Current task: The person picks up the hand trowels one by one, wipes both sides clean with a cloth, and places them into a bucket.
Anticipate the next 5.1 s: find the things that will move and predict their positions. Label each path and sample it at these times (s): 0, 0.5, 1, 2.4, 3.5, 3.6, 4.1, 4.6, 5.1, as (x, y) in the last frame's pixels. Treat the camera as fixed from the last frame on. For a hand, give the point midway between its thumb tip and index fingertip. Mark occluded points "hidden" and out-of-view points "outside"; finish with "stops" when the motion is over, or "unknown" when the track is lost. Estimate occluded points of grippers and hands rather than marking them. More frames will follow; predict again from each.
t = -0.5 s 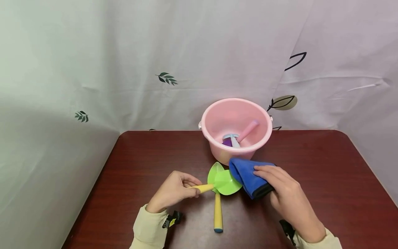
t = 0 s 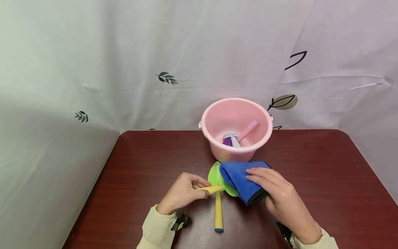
green trowel with yellow handle: (220, 188) (220, 188) (220, 188) (215, 187) (208, 178) (208, 177) (212, 178) (216, 180) (222, 183)
folded blue cloth with black trim: (243, 180) (240, 182) (240, 184) (250, 181) (257, 175) (257, 175) (255, 174) (248, 179) (241, 181)
left hand: (207, 194) (209, 193) (209, 193) (201, 192) (192, 187) (192, 187) (200, 183) (205, 186) (213, 188)
right hand: (258, 183) (247, 190) (245, 194) (259, 186) (273, 175) (273, 175) (270, 175) (264, 180) (256, 184)

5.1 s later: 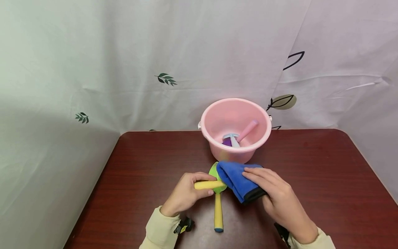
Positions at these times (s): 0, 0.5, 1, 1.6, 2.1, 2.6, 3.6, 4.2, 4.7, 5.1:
green trowel with yellow handle: (221, 183) (218, 182) (222, 181) (217, 179) (206, 176) (215, 181) (220, 183) (223, 183) (221, 182) (216, 181)
folded blue cloth with black trim: (240, 181) (238, 182) (241, 182) (248, 178) (254, 177) (250, 175) (239, 182) (240, 182) (243, 181) (246, 180)
left hand: (212, 188) (213, 186) (210, 185) (204, 183) (191, 182) (202, 186) (214, 187) (212, 187) (209, 187) (203, 185)
right hand: (255, 183) (247, 191) (252, 188) (261, 184) (267, 179) (266, 178) (252, 189) (252, 189) (255, 187) (257, 186)

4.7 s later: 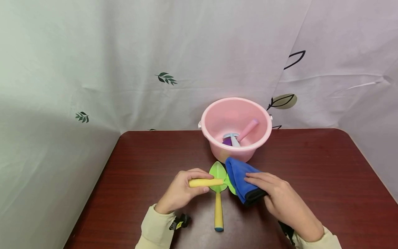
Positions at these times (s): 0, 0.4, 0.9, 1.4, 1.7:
green trowel with yellow handle: (222, 182) (217, 181) (209, 178) (205, 178) hidden
left hand: (210, 186) (204, 185) (196, 183) (189, 182) unknown
right hand: (256, 186) (258, 185) (260, 184) (263, 183) unknown

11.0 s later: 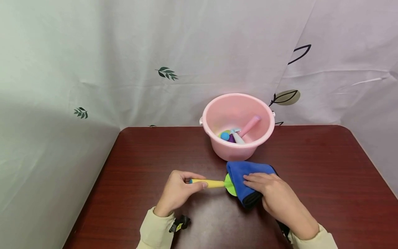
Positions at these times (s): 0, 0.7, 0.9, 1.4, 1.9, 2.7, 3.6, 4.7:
green trowel with yellow handle: (223, 184) (209, 176) (205, 174) (209, 178) (220, 181) (221, 183) (223, 180) (209, 175)
folded blue cloth with black trim: (246, 181) (255, 178) (255, 176) (258, 174) (247, 175) (239, 182) (243, 179) (257, 173)
left hand: (203, 184) (190, 177) (185, 175) (188, 179) (201, 181) (211, 183) (203, 179) (187, 174)
right hand: (254, 187) (263, 181) (265, 177) (267, 175) (262, 180) (246, 189) (252, 187) (271, 175)

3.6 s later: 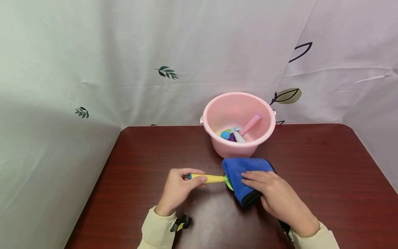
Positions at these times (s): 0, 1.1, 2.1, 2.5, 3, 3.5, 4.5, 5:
green trowel with yellow handle: (223, 179) (209, 174) (220, 176) (225, 178) (222, 178) (223, 177) (214, 170) (208, 170)
folded blue cloth with black trim: (244, 178) (258, 172) (253, 172) (247, 175) (241, 180) (241, 181) (251, 176) (255, 172)
left hand: (204, 178) (188, 174) (200, 179) (205, 179) (209, 181) (209, 180) (190, 176) (185, 175)
right hand: (252, 186) (272, 174) (269, 173) (264, 177) (256, 182) (252, 188) (262, 181) (269, 174)

